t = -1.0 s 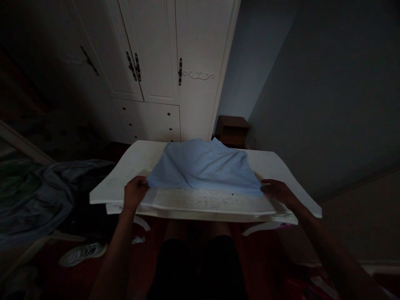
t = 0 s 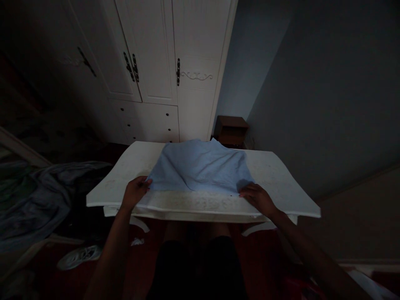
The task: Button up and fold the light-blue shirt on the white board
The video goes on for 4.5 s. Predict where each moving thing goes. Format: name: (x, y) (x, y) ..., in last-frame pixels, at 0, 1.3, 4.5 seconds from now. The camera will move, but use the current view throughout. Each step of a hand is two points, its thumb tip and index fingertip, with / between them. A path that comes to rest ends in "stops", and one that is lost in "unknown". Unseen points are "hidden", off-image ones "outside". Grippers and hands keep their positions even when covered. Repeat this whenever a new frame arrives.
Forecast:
left hand: (154, 180)/(151, 181) (160, 166)/(156, 170) unknown
right hand: (241, 195)/(238, 197) (200, 155)/(202, 147) unknown

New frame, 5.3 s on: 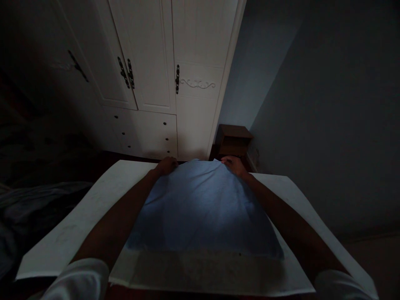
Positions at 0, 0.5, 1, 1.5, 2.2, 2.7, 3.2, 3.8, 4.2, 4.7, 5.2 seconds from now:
light-blue shirt: (202, 203) (202, 201) (202, 202) (204, 204) (205, 204) (199, 202) (201, 206) (202, 209) (202, 208) (201, 214) (201, 205)
left hand: (176, 165)/(178, 167) (171, 156)/(174, 155) (176, 156)/(173, 156) (180, 179)/(176, 174) (141, 219)/(143, 210) (133, 211)/(132, 213) (130, 217)/(126, 224) (121, 243)/(121, 238) (117, 244)/(117, 242) (168, 216)/(168, 197) (171, 215)/(168, 195)
right hand: (222, 161)/(220, 161) (225, 159)/(224, 162) (229, 161)/(229, 163) (254, 202)/(259, 194) (276, 223)/(274, 216) (259, 203)/(261, 202) (274, 217)/(273, 212) (281, 255)/(277, 239) (287, 259)/(281, 233) (230, 235)/(229, 209) (225, 230)/(225, 209)

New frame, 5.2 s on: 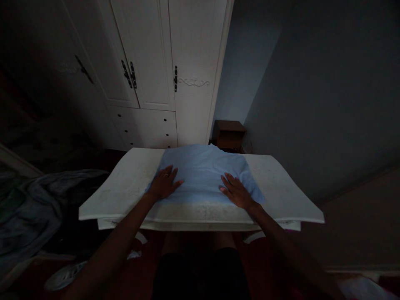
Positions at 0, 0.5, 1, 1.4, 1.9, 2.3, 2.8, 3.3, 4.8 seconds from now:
left hand: (180, 183)/(176, 170) (190, 162)/(188, 156) (199, 161)/(198, 154) (199, 161)/(198, 154) (191, 151)/(191, 148) (181, 155)/(179, 151) (162, 160)/(161, 157) (146, 190)/(144, 191) (161, 182)/(160, 183)
right hand: (221, 190)/(221, 178) (210, 170)/(212, 158) (202, 159)/(205, 152) (219, 158)/(223, 153) (242, 162)/(243, 156) (220, 174)/(219, 162) (222, 176)/(221, 168) (193, 168)/(191, 161) (163, 154)/(166, 155)

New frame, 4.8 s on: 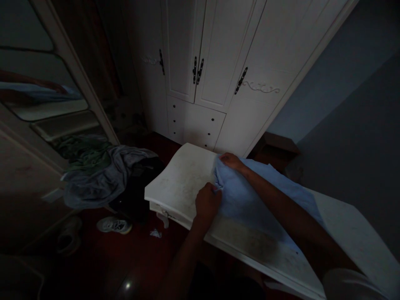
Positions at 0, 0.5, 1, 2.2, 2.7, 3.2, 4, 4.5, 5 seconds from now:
light-blue shirt: (262, 198) (270, 202) (272, 202) (301, 207) (303, 211) (289, 210) (302, 215) stops
left hand: (220, 191)/(217, 190) (238, 204)/(243, 194) (235, 198)/(235, 185) (359, 264)/(371, 255) (352, 268)/(366, 264) (308, 242)/(310, 221) (278, 232)/(289, 219) (275, 231)/(278, 217) (269, 229)/(271, 216)
right hand: (218, 158)/(219, 159) (218, 163)/(223, 158) (234, 157)/(236, 154) (312, 182)/(319, 184) unknown

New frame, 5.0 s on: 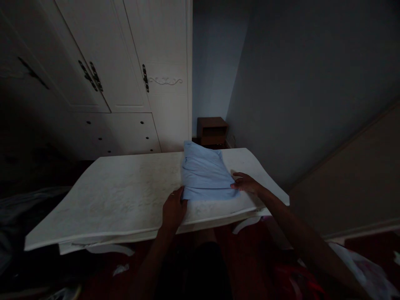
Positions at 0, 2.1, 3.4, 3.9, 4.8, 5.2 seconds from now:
left hand: (184, 198)/(184, 187) (204, 207)/(204, 188) (203, 206)/(204, 192) (203, 204)/(204, 191) (189, 191)/(186, 176) (183, 193)/(180, 180)
right hand: (229, 187)/(231, 175) (196, 149)/(202, 151) (210, 152)/(215, 155) (212, 155)/(216, 155) (222, 151)/(221, 153) (225, 175)/(228, 175)

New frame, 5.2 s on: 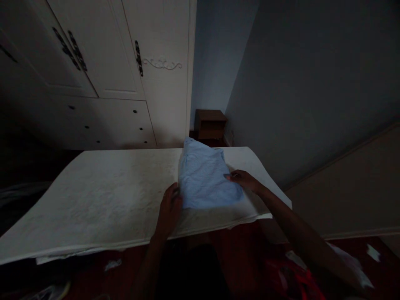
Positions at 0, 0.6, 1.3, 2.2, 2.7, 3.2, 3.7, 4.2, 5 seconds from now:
left hand: (181, 197)/(178, 183) (183, 203)/(183, 197) (181, 206)/(184, 199) (181, 208)/(184, 191) (178, 212)/(183, 193) (179, 210)/(184, 193) stops
right hand: (227, 177)/(229, 177) (234, 172)/(234, 175) (180, 162)/(184, 150) (184, 143)/(188, 137) (184, 140)/(186, 141) (185, 137)/(187, 138) (201, 145)/(202, 145) (201, 147)/(204, 149) (210, 150)/(212, 151)

